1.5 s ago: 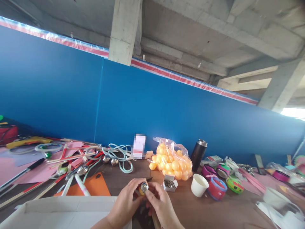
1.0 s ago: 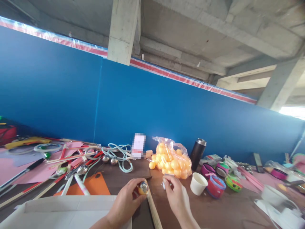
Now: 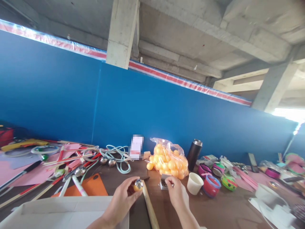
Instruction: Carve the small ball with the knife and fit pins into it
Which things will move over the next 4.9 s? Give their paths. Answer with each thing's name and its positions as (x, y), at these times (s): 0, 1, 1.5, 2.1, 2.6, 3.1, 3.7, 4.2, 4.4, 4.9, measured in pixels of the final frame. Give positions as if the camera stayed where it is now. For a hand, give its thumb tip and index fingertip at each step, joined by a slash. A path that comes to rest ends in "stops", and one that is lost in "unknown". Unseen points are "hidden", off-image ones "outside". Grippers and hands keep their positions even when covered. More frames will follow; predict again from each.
left hand: (140, 189)/(140, 178) (143, 192)/(142, 180) (145, 193)/(145, 180) (145, 195)/(145, 180) (145, 195)/(145, 182) (146, 195)/(146, 183) (146, 195)/(146, 183) (144, 196)/(145, 184) (145, 196)/(146, 185) (141, 188)/(140, 177)
right hand: (169, 180)/(167, 182) (146, 188)/(145, 191) (147, 187)/(147, 192) (147, 187)/(149, 192) (147, 188)/(149, 193) (147, 189)/(149, 192) (147, 189)/(149, 193) (146, 189)/(147, 190) (146, 189)/(148, 191) (147, 193)/(151, 196)

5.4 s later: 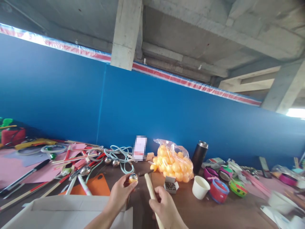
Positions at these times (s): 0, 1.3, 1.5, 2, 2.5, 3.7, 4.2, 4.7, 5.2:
small hammer with wooden handle: (153, 199) (153, 193) (151, 195) stops

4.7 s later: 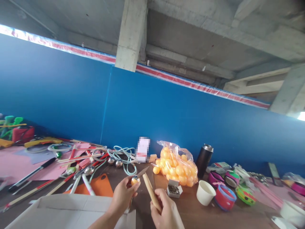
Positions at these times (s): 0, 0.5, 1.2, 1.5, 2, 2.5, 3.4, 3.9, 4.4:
small orange ball studded with metal pins: (135, 181) (134, 181) (137, 182) (137, 182) (140, 186) (140, 189) (141, 194) (136, 181) (134, 179)
small hammer with wooden handle: (153, 198) (153, 198) (153, 197) (153, 197) (153, 196) (151, 199) (152, 206) (156, 195) (153, 199)
left hand: (139, 181)/(137, 178) (139, 181)/(137, 177) (140, 182)/(139, 179) (141, 183)/(140, 179) (142, 188)/(141, 182) (142, 193)/(144, 186) (141, 200)/(141, 196) (139, 184)/(138, 177) (137, 179)/(135, 174)
right hand: (155, 204)/(153, 199) (155, 205)/(153, 199) (154, 205)/(152, 198) (154, 203)/(153, 197) (154, 204)/(153, 197) (152, 206)/(151, 200) (153, 209)/(150, 208) (155, 200)/(154, 192) (155, 204)/(153, 195)

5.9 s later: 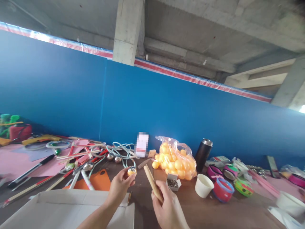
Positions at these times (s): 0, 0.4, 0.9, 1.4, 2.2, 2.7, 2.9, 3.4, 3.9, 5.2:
small orange ball studded with metal pins: (132, 172) (132, 171) (132, 171) (132, 173) (135, 174) (135, 174) (135, 174) (136, 175) (137, 176) (138, 178)
small hammer with wooden handle: (155, 189) (156, 189) (155, 189) (153, 191) (152, 194) (151, 195) (151, 195) (153, 194) (152, 195) (156, 193)
left hand: (135, 172)/(134, 168) (136, 172)/(134, 168) (136, 172)/(134, 168) (136, 173)/(133, 169) (138, 175)/(136, 170) (138, 176)/(136, 170) (139, 176)/(136, 171) (139, 177)/(137, 171) (139, 177)/(138, 171) (140, 180)/(139, 172)
right hand: (157, 194)/(155, 186) (158, 194)/(155, 186) (156, 195)/(153, 187) (157, 197)/(153, 191) (157, 201)/(153, 197) (154, 201)/(151, 198) (154, 202)/(151, 198) (156, 200)/(153, 196) (156, 200)/(152, 194) (160, 199)/(156, 195)

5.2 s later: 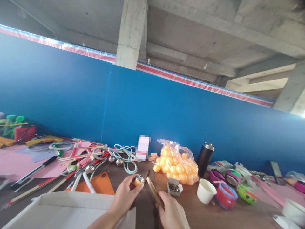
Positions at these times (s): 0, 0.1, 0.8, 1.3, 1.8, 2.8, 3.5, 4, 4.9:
small orange ball studded with metal pins: (139, 181) (139, 181) (141, 184) (142, 186) (143, 189) (144, 193) (144, 194) (144, 194) (144, 191)
small hammer with wooden handle: (157, 197) (157, 197) (160, 194) (159, 196) (159, 197) (158, 203) (157, 203) (157, 204) (158, 196)
left hand: (141, 184)/(140, 176) (141, 184)/(140, 176) (142, 188)/(142, 178) (143, 191)/(143, 180) (144, 194)/(145, 183) (144, 201)/(148, 189) (144, 203)/(148, 188) (146, 202)/(148, 188) (145, 198)/(147, 184)
right hand: (161, 204)/(158, 199) (162, 204)/(157, 200) (167, 200)/(161, 194) (163, 202)/(160, 198) (161, 202)/(158, 192) (159, 205)/(154, 198) (158, 207)/(155, 202) (157, 207)/(154, 201) (161, 201)/(155, 193)

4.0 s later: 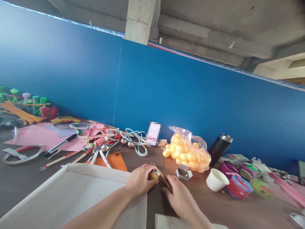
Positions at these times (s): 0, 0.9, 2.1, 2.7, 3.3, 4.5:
small orange ball studded with metal pins: (155, 174) (155, 172) (148, 160) (146, 158) stops
small hammer with wooden handle: (167, 184) (168, 178) (176, 173) (170, 175) stops
left hand: (157, 181)/(159, 170) (156, 178)/(158, 167) (150, 162)/(149, 156) stops
right hand: (167, 187)/(164, 182) (171, 183)/(166, 175) (176, 176)/(175, 164) (172, 178)/(167, 169) stops

